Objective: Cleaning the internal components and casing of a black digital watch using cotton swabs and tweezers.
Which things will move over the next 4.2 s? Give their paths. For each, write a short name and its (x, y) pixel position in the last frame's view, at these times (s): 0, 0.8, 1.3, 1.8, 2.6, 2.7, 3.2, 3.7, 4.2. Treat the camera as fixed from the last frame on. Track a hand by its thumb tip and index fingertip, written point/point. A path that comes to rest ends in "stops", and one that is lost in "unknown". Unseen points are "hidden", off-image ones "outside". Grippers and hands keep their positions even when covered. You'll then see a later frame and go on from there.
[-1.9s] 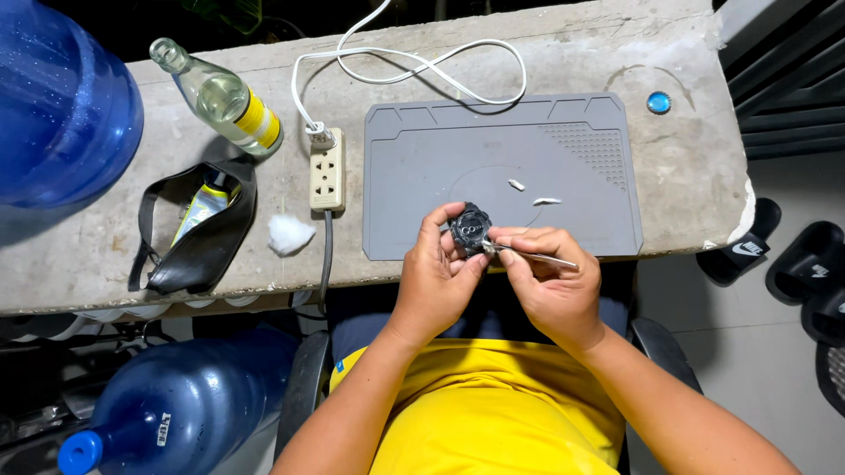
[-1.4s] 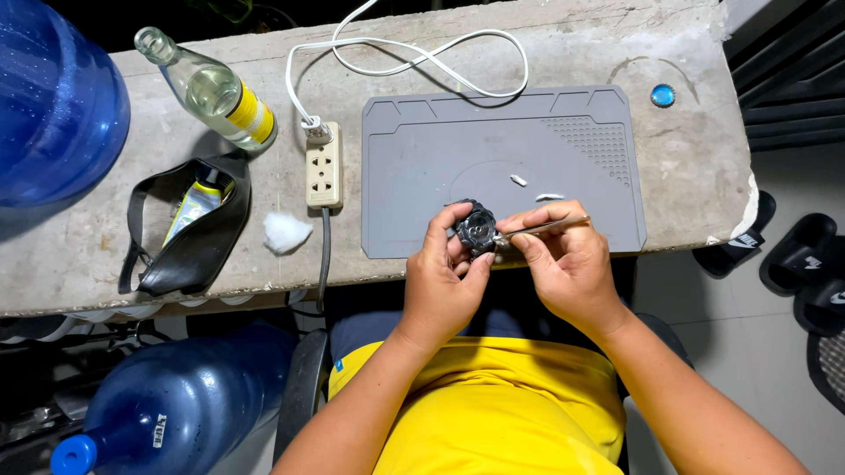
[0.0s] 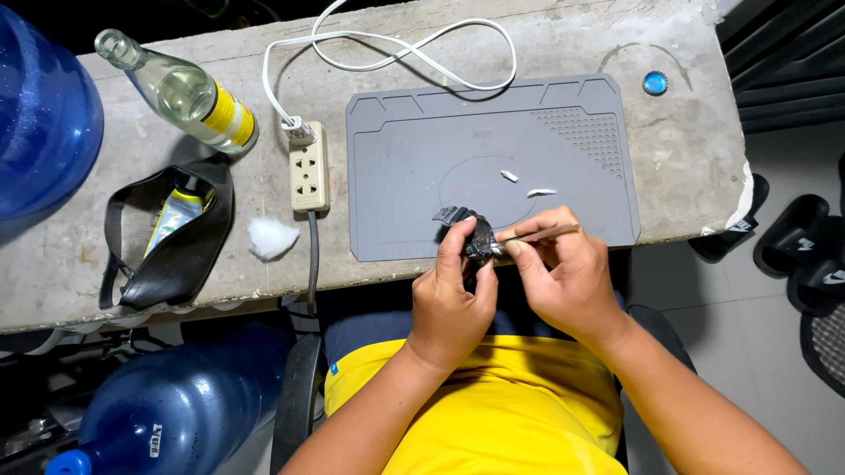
metal tweezers with cotton tip: (536, 236) (539, 240) (529, 252) (535, 247) (552, 228) (549, 226) (540, 229) (535, 227) (530, 233)
left hand: (480, 264)/(470, 226) (483, 262)/(468, 227) (483, 264)/(469, 230) (481, 266)/(469, 233) (482, 267)/(449, 225) (483, 268)/(449, 226) (478, 269)/(447, 241) (489, 264)/(488, 251) (489, 263)/(490, 251)
right hand: (513, 243)/(520, 236) (514, 243)/(520, 236) (508, 248)/(511, 245) (510, 251)/(516, 242) (526, 232)/(537, 222) (522, 233)/(534, 221) (514, 238)/(521, 224) (521, 235)/(521, 223) (510, 241)/(513, 226)

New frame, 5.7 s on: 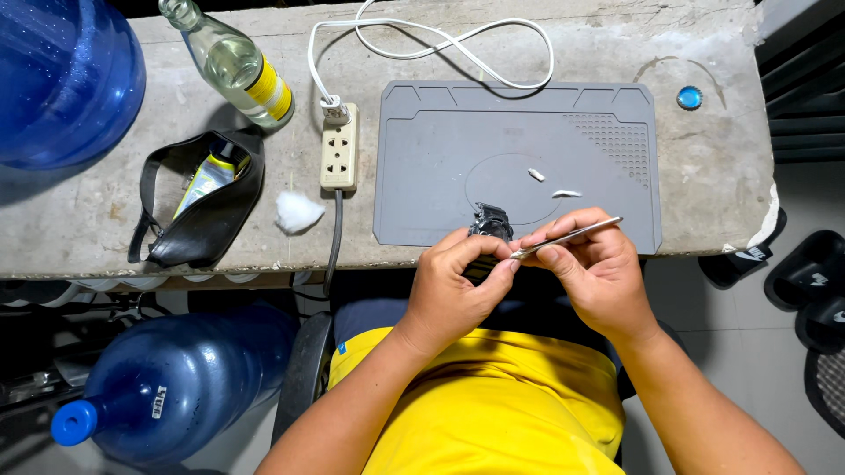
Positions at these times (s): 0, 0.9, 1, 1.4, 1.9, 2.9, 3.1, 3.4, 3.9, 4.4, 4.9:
metal tweezers with cotton tip: (566, 237) (563, 235) (562, 236) (569, 237) (553, 249) (534, 259) (534, 260) (534, 259) (533, 266) (529, 273) (529, 262)
left hand: (508, 261)/(507, 258) (504, 260)/(505, 255) (505, 259)/(504, 256) (502, 259)/(510, 252) (496, 263)/(488, 205) (495, 269)/(488, 208) (489, 267)/(481, 209) stops
right hand: (542, 247)/(552, 235) (543, 240)/(553, 228) (541, 240)/(553, 228) (542, 243)/(556, 232) (521, 249)/(537, 245) (508, 257)/(515, 257) (504, 258)/(514, 255) (504, 259)/(516, 259) (500, 262)/(511, 264) (496, 262)/(509, 263) (498, 257)/(513, 256)

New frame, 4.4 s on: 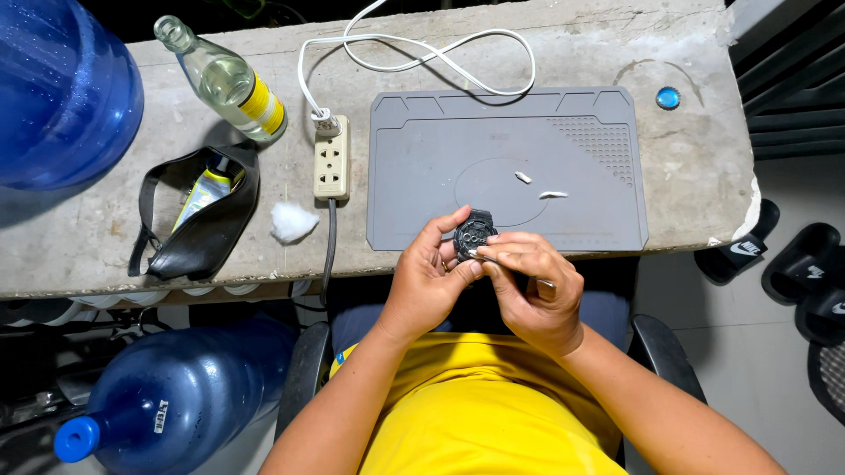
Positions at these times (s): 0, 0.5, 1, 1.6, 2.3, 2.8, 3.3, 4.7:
black digital watch: (473, 235) (474, 237) (475, 236) (472, 236) (472, 235) (471, 236) (473, 238) (479, 251)
left hand: (480, 264)/(467, 208) (481, 265)/(469, 208) (481, 265)/(469, 209) (479, 264)/(467, 207) (480, 265)/(468, 208) (478, 264)/(466, 208) (479, 266)/(470, 209) (478, 277)/(486, 219)

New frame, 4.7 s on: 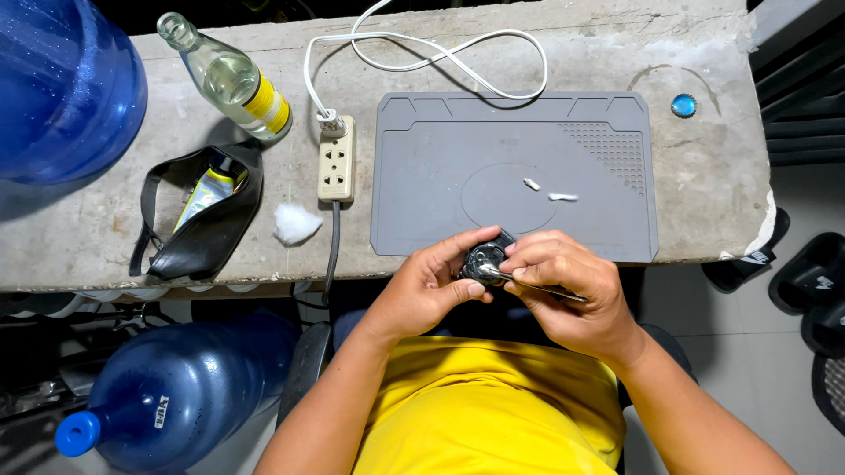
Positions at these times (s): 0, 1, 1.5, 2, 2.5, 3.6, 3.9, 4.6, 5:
black digital watch: (486, 260) (488, 255) (470, 263) stops
metal tweezers with cotton tip: (533, 284) (546, 275) (530, 276) (521, 273) (519, 269) (521, 268) (519, 265) (518, 275) (519, 264)
right hand: (503, 280)/(512, 284) (515, 275)/(529, 269) (501, 285)/(513, 276) (492, 276)/(505, 267) (492, 274)/(506, 269) (490, 272)/(504, 268) stops

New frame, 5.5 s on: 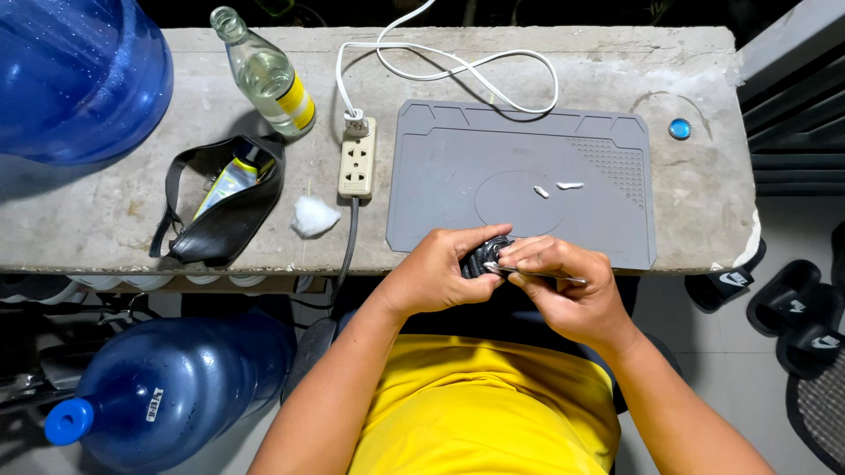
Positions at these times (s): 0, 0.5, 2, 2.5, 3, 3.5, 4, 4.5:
right hand: (504, 272)/(517, 271) (509, 266)/(521, 261) (508, 263)/(519, 260) (510, 269)/(523, 264) (509, 271)/(522, 264) (516, 267)/(528, 260) (516, 267)/(529, 259) (510, 268)/(522, 260)

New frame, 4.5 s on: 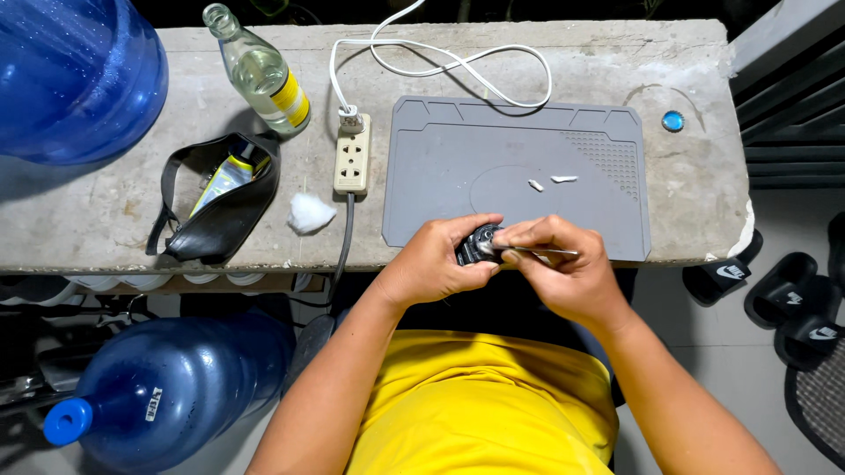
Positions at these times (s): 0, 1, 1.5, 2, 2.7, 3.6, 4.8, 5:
black digital watch: (478, 245) (478, 248) (479, 249) (478, 249) (477, 250) (477, 247) (487, 261) (484, 260)

